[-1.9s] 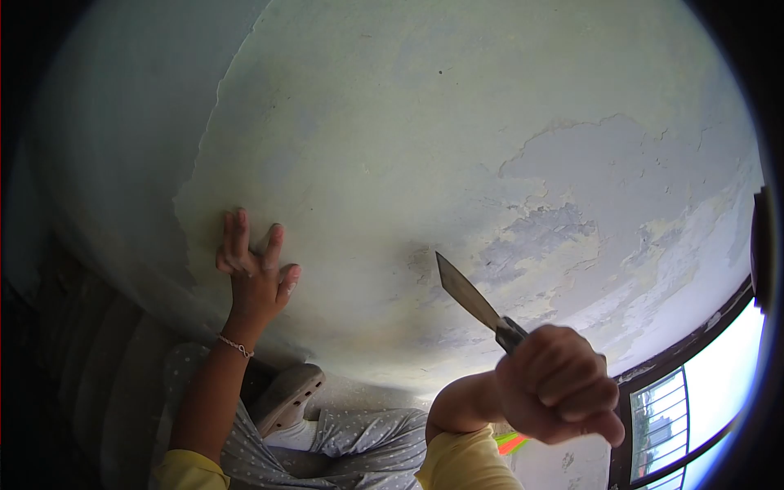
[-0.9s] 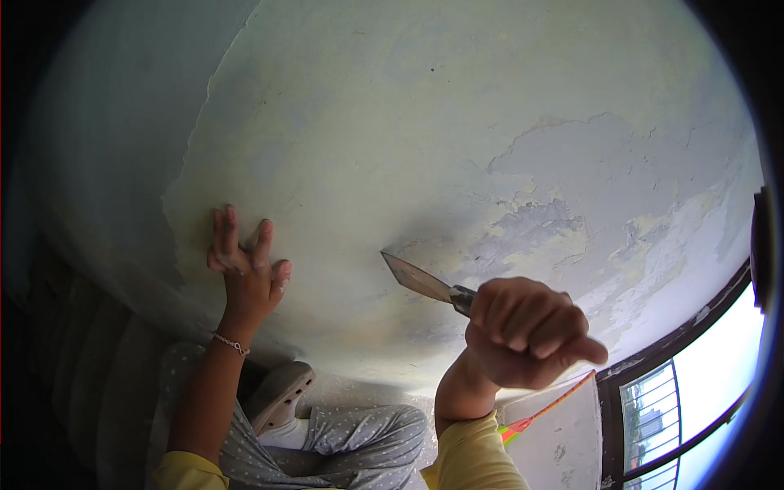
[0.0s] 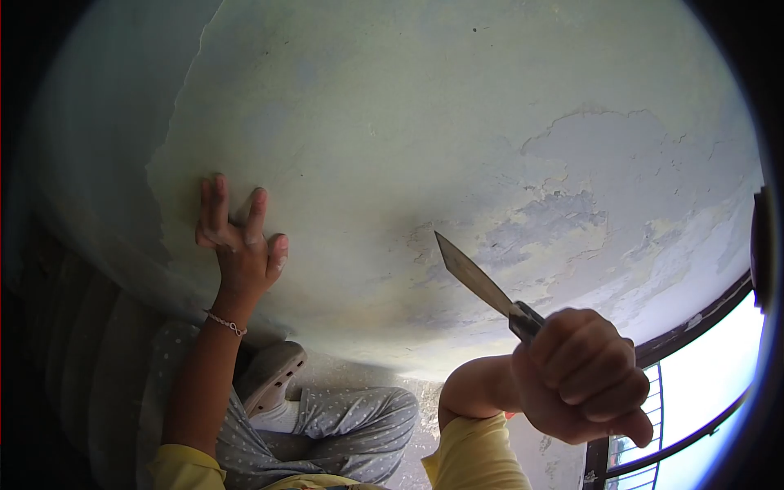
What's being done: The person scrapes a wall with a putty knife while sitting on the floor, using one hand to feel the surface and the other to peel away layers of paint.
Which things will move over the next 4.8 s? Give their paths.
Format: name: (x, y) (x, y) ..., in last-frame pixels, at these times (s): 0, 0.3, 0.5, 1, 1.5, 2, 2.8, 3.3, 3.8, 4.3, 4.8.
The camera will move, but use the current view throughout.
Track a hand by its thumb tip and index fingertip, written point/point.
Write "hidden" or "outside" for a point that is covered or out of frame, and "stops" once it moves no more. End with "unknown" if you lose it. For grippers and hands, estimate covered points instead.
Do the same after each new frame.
putty knife with dark handle: (512, 311) (489, 313) (498, 299) (496, 296) (527, 362) (469, 329) (502, 317) (480, 308) (398, 389) (400, 444) (389, 436)
right hand: (654, 437)/(582, 413) (636, 438)/(559, 412) (649, 409)/(569, 392) (655, 394)/(577, 372) (639, 477)/(576, 454) (596, 453)/(527, 414) (628, 423)/(563, 398) (620, 388)/(548, 376) (423, 384)/(412, 405) (433, 406)/(427, 420) (422, 402)/(417, 415)

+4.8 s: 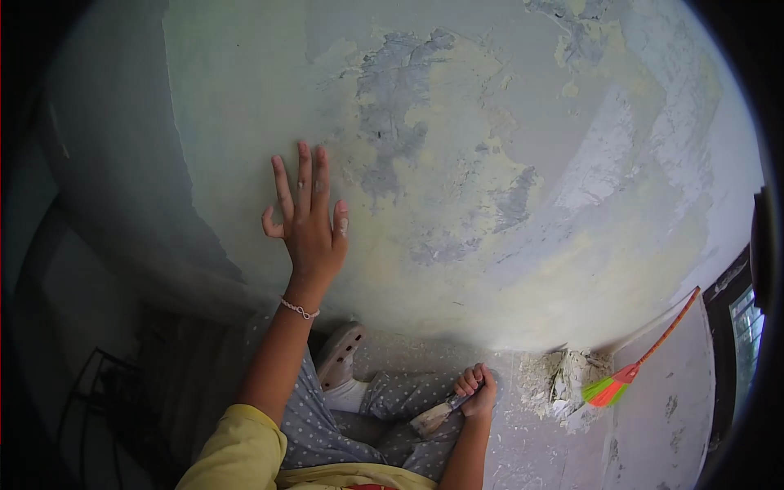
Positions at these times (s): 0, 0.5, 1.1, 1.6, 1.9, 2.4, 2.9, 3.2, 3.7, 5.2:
putty knife with dark handle: (451, 405) (459, 372) (416, 236) (408, 233) (417, 241) (443, 279) (376, 220) (436, 242) (395, 216) (372, 310)
left hand: (341, 197)/(320, 152) (371, 239)/(374, 198) (276, 234)/(248, 198) (291, 231)/(247, 199) (297, 219)/(247, 197) (297, 217)/(248, 199) (297, 216)/(248, 199) (298, 217)/(250, 198) (299, 215)/(248, 198) (297, 199)/(244, 185)
right hand: (486, 363)/(482, 379) (518, 359)/(503, 377) (497, 338)/(457, 307) (479, 342)/(445, 306) (503, 350)/(460, 319) (523, 371)/(482, 349) (467, 296)/(443, 306) (510, 308)/(482, 311) (457, 256)/(449, 288) (381, 315)/(407, 334)

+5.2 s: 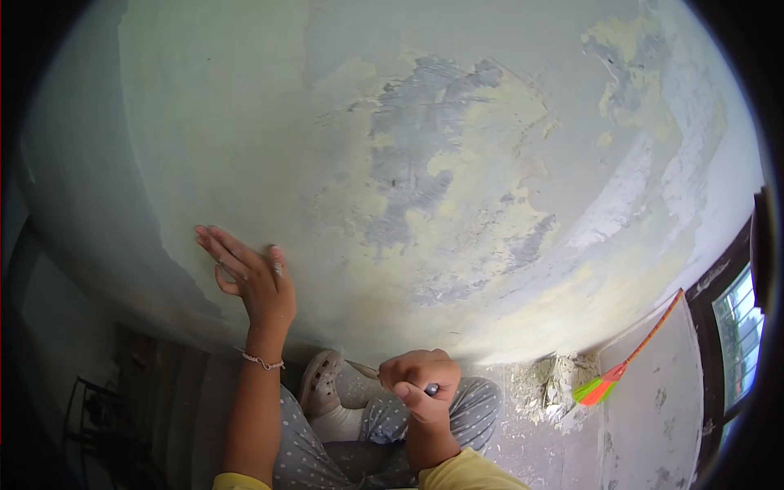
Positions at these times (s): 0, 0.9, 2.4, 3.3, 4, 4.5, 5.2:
putty knife with dark handle: (382, 376) (516, 431) (524, 455) (578, 358) (535, 265) (518, 254) (542, 287)
left hand: (278, 243)/(214, 229) (356, 253)/(326, 207) (452, 282)/(472, 237) (345, 282)/(342, 253) (341, 283)/(343, 258) stops
right hand: (395, 383)/(422, 396) (544, 415)/(541, 423) (556, 441)/(551, 446) (674, 397)/(649, 412) (648, 369)/(597, 346) (563, 323)/(562, 330) (626, 388)/(585, 370)

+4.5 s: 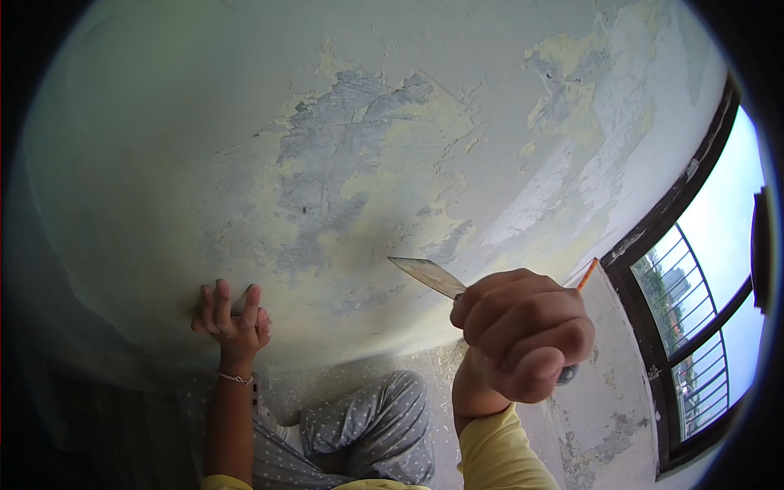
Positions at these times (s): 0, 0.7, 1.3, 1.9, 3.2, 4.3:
putty knife with dark handle: (458, 293) (489, 326) (473, 318) (452, 293) (423, 276) (457, 319)
right hand: (514, 357)/(508, 354) (582, 410)/(536, 386) (588, 428)/(538, 385) (554, 359)/(512, 354) (537, 272)/(495, 293) (566, 379)/(527, 377)

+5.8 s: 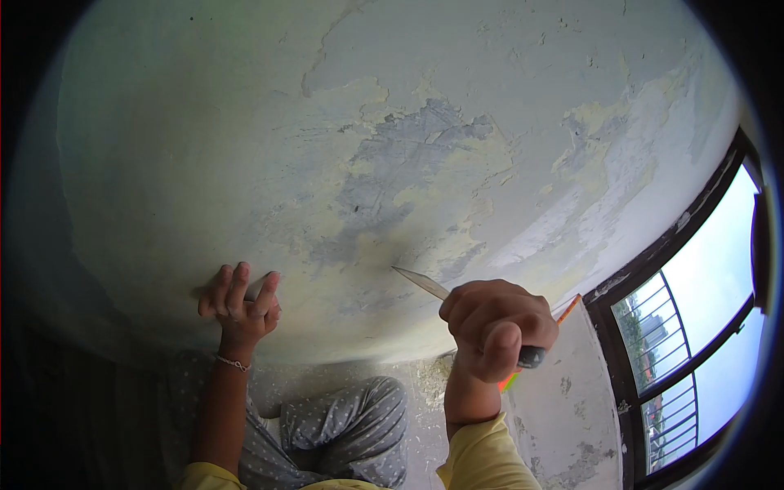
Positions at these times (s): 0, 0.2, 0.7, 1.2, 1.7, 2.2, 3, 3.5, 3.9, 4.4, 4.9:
putty knife with dark handle: (445, 294) (444, 289) (455, 320) (449, 301) (446, 299) (469, 345) (464, 307) (451, 432) (448, 434) (490, 394) (495, 326)
right hand: (514, 326)/(493, 336) (507, 324)/(490, 335) (519, 391)/(499, 382) (509, 369)/(490, 359) (485, 373)/(476, 364) (521, 425)/(504, 402) (496, 341)/(488, 355) (467, 404)/(467, 422) (453, 408)/(452, 421) (542, 397)/(520, 402) (553, 372)/(531, 354)

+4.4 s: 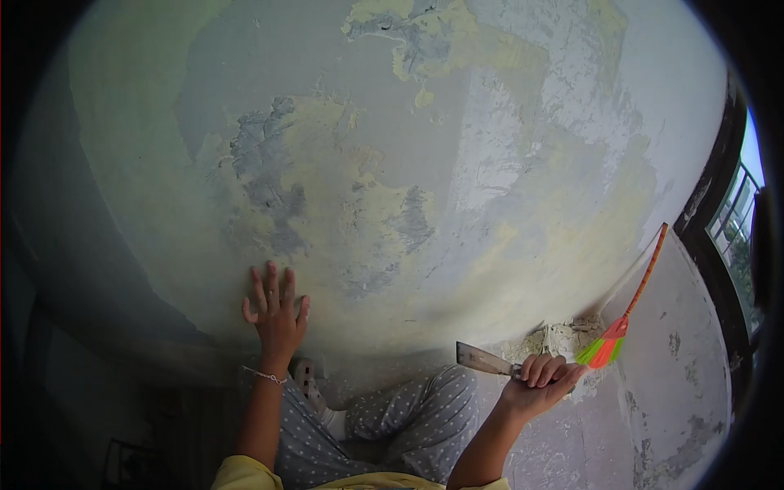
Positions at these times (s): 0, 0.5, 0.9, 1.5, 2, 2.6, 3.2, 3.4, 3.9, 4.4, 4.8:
putty knife with dark handle: (512, 370) (427, 275) (406, 253) (425, 276) (387, 245) (363, 250) (380, 265) (372, 287) (255, 250) (224, 276) (192, 272)
left hand: (307, 300)/(293, 270) (283, 309)/(223, 294) (279, 311)/(224, 295) (291, 315)/(219, 294) unknown
right hand: (588, 371)/(556, 379) (538, 332)/(489, 308) (508, 333)/(463, 291) (533, 363)/(488, 325) (495, 257)/(456, 270) (451, 251)/(425, 272) (469, 302)/(439, 311) (478, 337)/(435, 334) (311, 236)/(300, 251) (218, 349)/(245, 322) (187, 263)/(218, 281)

